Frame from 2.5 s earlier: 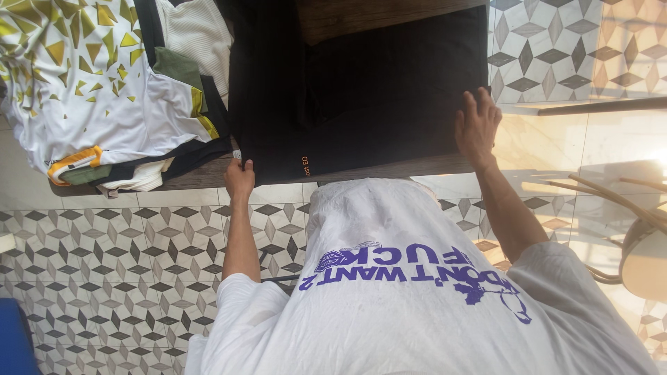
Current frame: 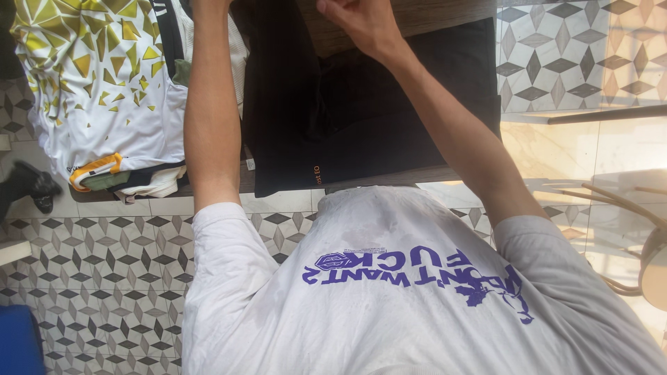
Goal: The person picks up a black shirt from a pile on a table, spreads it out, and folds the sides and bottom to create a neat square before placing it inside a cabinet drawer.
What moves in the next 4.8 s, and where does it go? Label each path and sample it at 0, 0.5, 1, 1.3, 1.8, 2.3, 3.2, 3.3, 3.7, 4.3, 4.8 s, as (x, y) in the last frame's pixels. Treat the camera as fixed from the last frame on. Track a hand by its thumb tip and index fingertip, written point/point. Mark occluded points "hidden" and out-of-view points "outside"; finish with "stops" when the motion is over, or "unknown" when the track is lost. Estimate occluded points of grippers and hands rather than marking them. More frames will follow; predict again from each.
black long-sleeved shirt: hidden (364, 111) (367, 115) (373, 117) (372, 116) (373, 116) (375, 112) (377, 112) (381, 111) (377, 112) (377, 116)

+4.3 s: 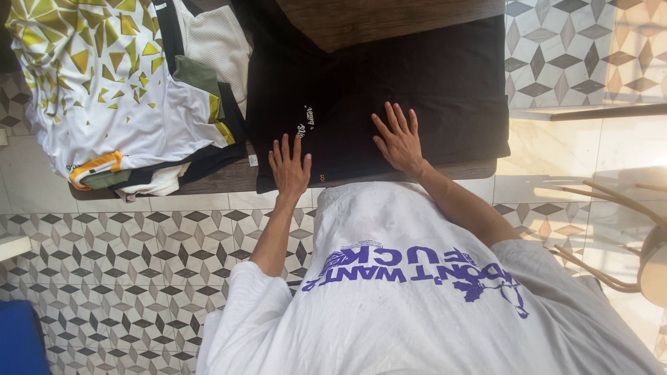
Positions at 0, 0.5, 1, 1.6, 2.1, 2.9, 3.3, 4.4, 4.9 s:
black long-sleeved shirt: (375, 108) (375, 112) (371, 116) (373, 120) (375, 123) (371, 121) (370, 120) (377, 139) (376, 131)
left hand: (307, 155)/(294, 137) (312, 158)/(298, 138) (313, 155)/(297, 135) (316, 153)/(304, 134) (303, 84)/(302, 54) (269, 50)/(264, 42) (259, 71)/(244, 76) (320, 165)/(299, 170) (322, 133)/(318, 111)
right hand: (375, 136)/(374, 113) (447, 126)/(460, 103) (477, 119)/(504, 100) (435, 148)/(446, 126) (453, 90)/(455, 69) (469, 60)/(466, 61) (487, 66)/(490, 61) (494, 125)/(489, 111) (414, 125)/(418, 103)

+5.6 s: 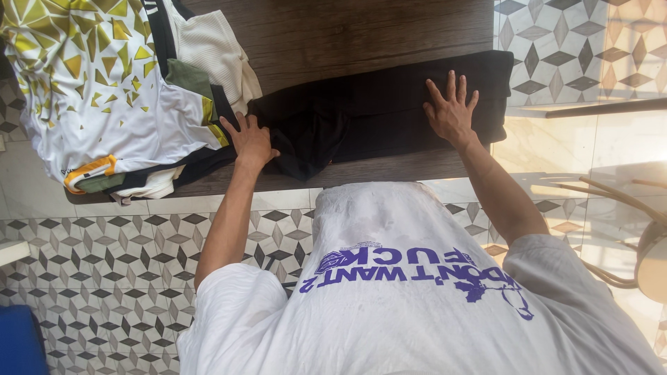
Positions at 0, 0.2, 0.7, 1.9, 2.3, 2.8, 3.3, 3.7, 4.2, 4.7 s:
black long-sleeved shirt: (379, 114) (380, 111) (382, 111) (380, 94) (380, 93) (376, 92) (379, 92) (380, 97) (373, 104) (371, 111)
left hand: (283, 156)/(262, 136) (280, 178)/(262, 167) (285, 102)/(277, 107) (312, 136)/(292, 137) (304, 117)/(295, 124) (277, 106)/(275, 107) (269, 83)/(265, 86) (318, 93)/(300, 76) (332, 93)/(321, 73) (347, 101)/(334, 76)
right hand: (425, 106)/(429, 81) (425, 105)/(429, 79) (412, 114)/(422, 84) (345, 141)/(345, 142) (336, 151)/(340, 151) (359, 151)/(363, 149) (365, 163)/(375, 158) (414, 98)/(422, 73) (382, 92)/(384, 66) (389, 94)/(399, 67)

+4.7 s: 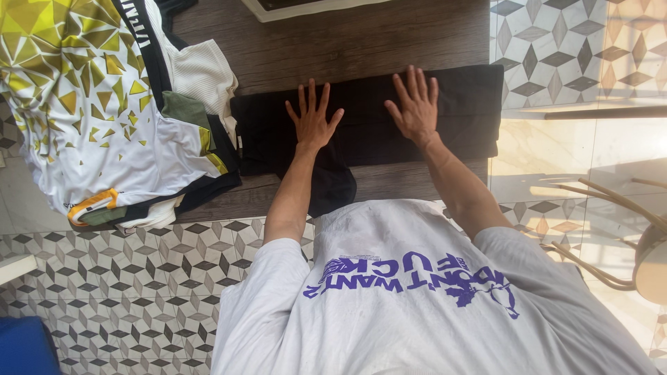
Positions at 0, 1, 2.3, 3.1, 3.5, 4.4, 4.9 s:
left hand: (343, 111)/(328, 85) (300, 169)/(283, 175) (336, 182)/(332, 170) (344, 158)/(351, 151) (281, 150)/(270, 126) (248, 124)/(246, 117) (247, 112)/(243, 110)
right hand: (386, 104)/(396, 75) (421, 118)/(427, 98) (351, 175)/(345, 167) (380, 165)/(378, 144) (442, 114)/(433, 108) (482, 79)/(481, 70) (481, 80)/(493, 68)

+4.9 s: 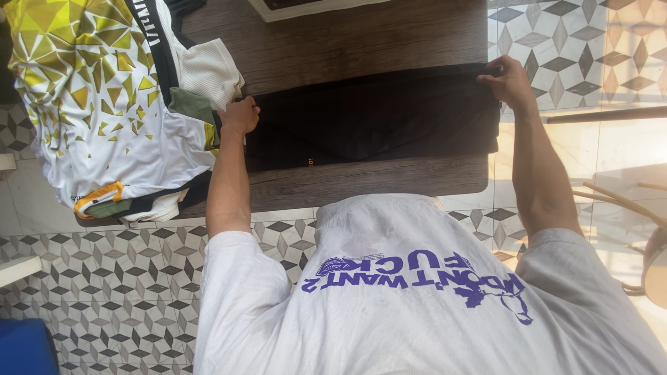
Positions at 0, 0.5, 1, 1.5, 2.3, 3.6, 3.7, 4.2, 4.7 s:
black long-sleeved shirt: (370, 117) (370, 117) (373, 117) (374, 139) (371, 141) (371, 133) (371, 136) (354, 128) (355, 131)
left hand: (258, 108)/(254, 107) (257, 103)/(247, 101) (341, 134)/(332, 109) (338, 158)/(327, 134) (352, 150)/(344, 125) (365, 139)/(358, 114) (364, 138)/(358, 114) (340, 133)/(332, 110) (388, 149)/(386, 124)
right hand: (478, 79)/(490, 68) (485, 77)/(498, 64) (406, 126)/(409, 104) (424, 146)/(429, 124) (450, 124)/(464, 102) (432, 109)/(445, 86) (447, 107)/(461, 85) (471, 106)/(499, 89) (450, 113)/(484, 109)

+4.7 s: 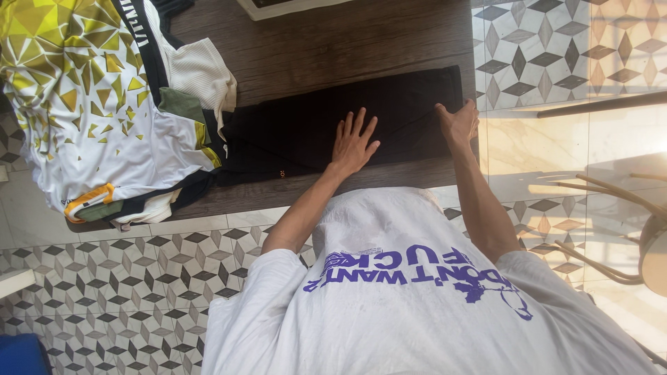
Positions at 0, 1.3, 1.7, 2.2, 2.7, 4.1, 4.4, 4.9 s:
black long-sleeved shirt: (344, 127) (329, 126) (328, 127) (323, 128) (323, 127) (323, 127) (325, 124) (326, 129)
left hand: (377, 144)/(374, 119) (361, 81)/(387, 81) (364, 99)/(361, 110) (339, 105)/(324, 104) (341, 112)/(319, 107) (342, 123)/(320, 108) (370, 121)/(364, 96) (368, 123)/(353, 101)
right hand: (437, 106)/(470, 101) (377, 110)/(386, 86) (356, 136)/(364, 112) (376, 135)/(379, 110) (388, 161)/(392, 123) (403, 144)/(403, 115) (369, 127)/(368, 102) (409, 103)/(416, 90)

